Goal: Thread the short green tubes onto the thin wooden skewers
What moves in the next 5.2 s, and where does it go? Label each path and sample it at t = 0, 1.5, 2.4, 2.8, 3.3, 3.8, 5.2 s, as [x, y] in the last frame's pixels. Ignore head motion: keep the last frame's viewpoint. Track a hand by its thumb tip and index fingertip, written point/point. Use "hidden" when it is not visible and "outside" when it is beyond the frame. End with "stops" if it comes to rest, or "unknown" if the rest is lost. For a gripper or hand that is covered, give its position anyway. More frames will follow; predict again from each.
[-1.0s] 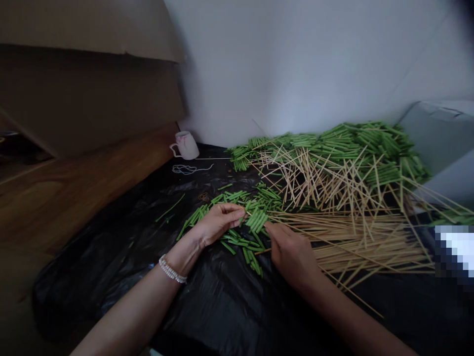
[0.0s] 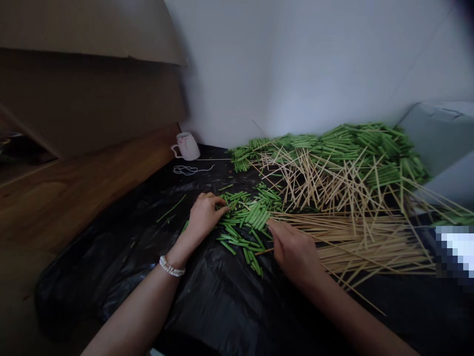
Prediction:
wooden skewer with a row of green tubes: [260, 219] [259, 219] [259, 221] [258, 222] [266, 209] [261, 215] [259, 219]
short green tube: hidden [241, 206] [248, 212] [248, 215] hidden hidden hidden
left hand: [229, 207]/[227, 206] [240, 207]/[241, 203] [246, 212]/[245, 212] [247, 215]/[246, 215] [234, 199]/[233, 200] [234, 206]/[232, 209] [241, 205]/[243, 203]
right hand: [275, 231]/[265, 221] [274, 233]/[264, 224] [273, 235]/[263, 226] [273, 236]/[262, 232] [281, 228]/[270, 219] [277, 230]/[267, 222] [274, 232]/[264, 223]

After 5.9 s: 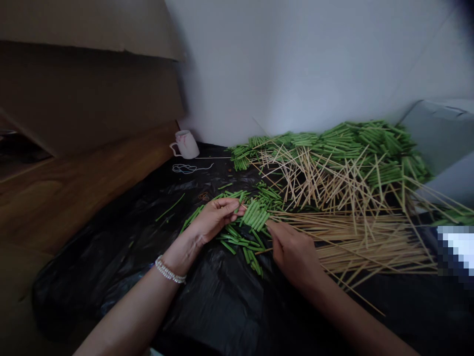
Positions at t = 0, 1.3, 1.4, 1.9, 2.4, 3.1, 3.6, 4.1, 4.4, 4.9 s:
wooden skewer with a row of green tubes: [258, 218] [257, 220] [257, 219] [259, 214] [259, 215] [258, 217] [257, 217] [256, 219] [256, 218] [243, 196]
short green tube: [240, 203] [246, 213] [246, 212] hidden hidden hidden hidden hidden hidden hidden
short green tube: hidden hidden hidden hidden [237, 196] [242, 202] [242, 203] [242, 208] [243, 209] hidden
left hand: [240, 204]/[240, 204] [246, 213]/[244, 212] [246, 211]/[244, 210] [234, 207]/[229, 209] [237, 202]/[236, 195] [240, 206]/[240, 203] [241, 207]/[241, 204] [242, 211]/[241, 207] [243, 212]/[242, 208] [221, 189]/[219, 190]
right hand: [274, 232]/[263, 223] [272, 234]/[261, 229] [273, 233]/[261, 227] [275, 230]/[265, 222] [275, 230]/[265, 223] [274, 231]/[263, 224] [274, 232]/[263, 225] [272, 234]/[261, 228] [272, 234]/[261, 228] [289, 222]/[275, 208]

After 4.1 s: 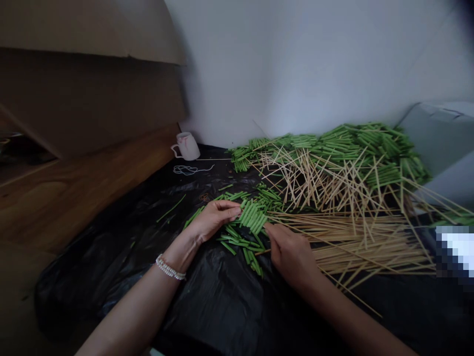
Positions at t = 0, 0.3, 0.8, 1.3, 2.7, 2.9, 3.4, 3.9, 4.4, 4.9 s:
wooden skewer with a row of green tubes: [256, 220] [256, 219] [244, 197] [236, 176] hidden hidden hidden hidden hidden hidden
thin wooden skewer: hidden hidden hidden hidden hidden hidden [270, 218] [239, 249] [259, 215] [259, 215]
left hand: [243, 212]/[242, 208] [243, 212]/[242, 209] [222, 190]/[219, 191] [193, 175]/[198, 173] [220, 189]/[225, 187] [220, 189]/[225, 187] [228, 203]/[230, 201] [225, 209]/[228, 209] [234, 201]/[234, 197] [234, 202]/[237, 199]
right hand: [272, 234]/[261, 229] [272, 234]/[261, 229] [288, 223]/[275, 209] [307, 209]/[296, 204] [296, 215]/[293, 221] [296, 217]/[294, 223] [283, 222]/[277, 220] [263, 256]/[248, 246] [280, 231]/[265, 217] [279, 231]/[267, 217]

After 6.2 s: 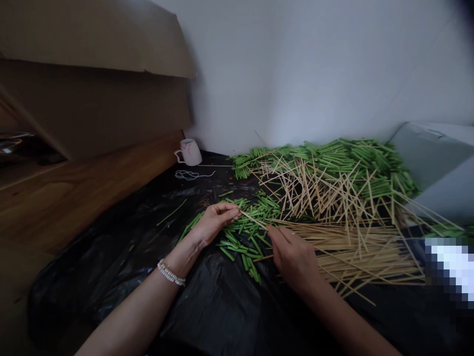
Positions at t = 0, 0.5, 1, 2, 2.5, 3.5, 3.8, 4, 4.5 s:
thin wooden skewer: hidden hidden hidden [262, 220] [260, 205] [279, 212] [263, 217] [261, 217] [257, 226]
short green tube: [235, 203] [235, 200] [236, 201] [253, 220] [213, 186] [227, 195] [235, 200] [240, 205] [245, 213]
left hand: [238, 210]/[238, 209] [236, 207]/[235, 204] [236, 206]/[234, 205] [252, 227]/[252, 224] [216, 191]/[215, 188] [229, 200]/[229, 198] [235, 206]/[237, 204] [239, 209]/[241, 210] [246, 217]/[246, 214]
right hand: [275, 238]/[266, 226] [307, 220]/[301, 219] [302, 222]/[296, 225] [268, 224]/[265, 222] [290, 219]/[283, 214] [288, 226]/[280, 213] [276, 235]/[264, 220] [277, 238]/[262, 218] [278, 242]/[261, 224]

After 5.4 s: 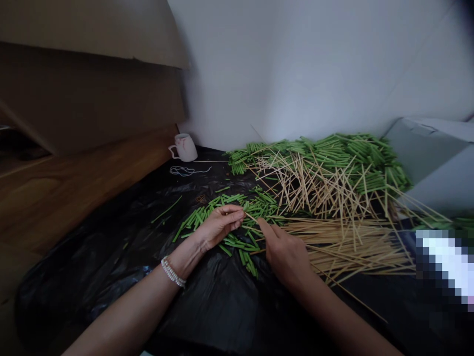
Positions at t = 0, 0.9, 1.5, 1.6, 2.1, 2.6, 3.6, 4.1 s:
short green tube: [244, 210] [245, 214] [256, 221] [252, 218] [257, 221] [261, 220] stops
left hand: [245, 214]/[243, 211] [246, 217]/[245, 214] [256, 224]/[253, 222] [253, 221]/[250, 219] [251, 217]/[252, 213] [233, 208]/[235, 205] [237, 208]/[237, 202] [238, 209]/[239, 203]
right hand: [272, 237]/[259, 219] [271, 237]/[262, 234] [264, 232]/[258, 233] [265, 232]/[258, 229] [269, 230]/[263, 229] stops

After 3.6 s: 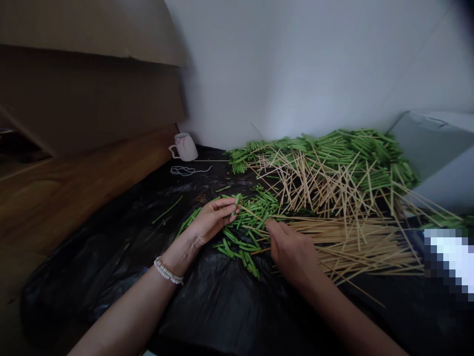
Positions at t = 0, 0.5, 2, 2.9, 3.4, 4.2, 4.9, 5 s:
short green tube: [238, 201] [239, 203] [255, 224] hidden hidden hidden hidden hidden
left hand: [237, 208]/[237, 201] [238, 209]/[239, 203] [253, 227]/[252, 225] [252, 221]/[258, 214] [249, 218]/[250, 218] [238, 204]/[241, 206] [242, 207]/[245, 208] [241, 207]/[242, 207]
right hand: [274, 231]/[266, 226] [273, 231]/[265, 227] [266, 236]/[256, 231] [275, 225]/[269, 223] [276, 226]/[269, 224] [272, 232]/[263, 225] stops

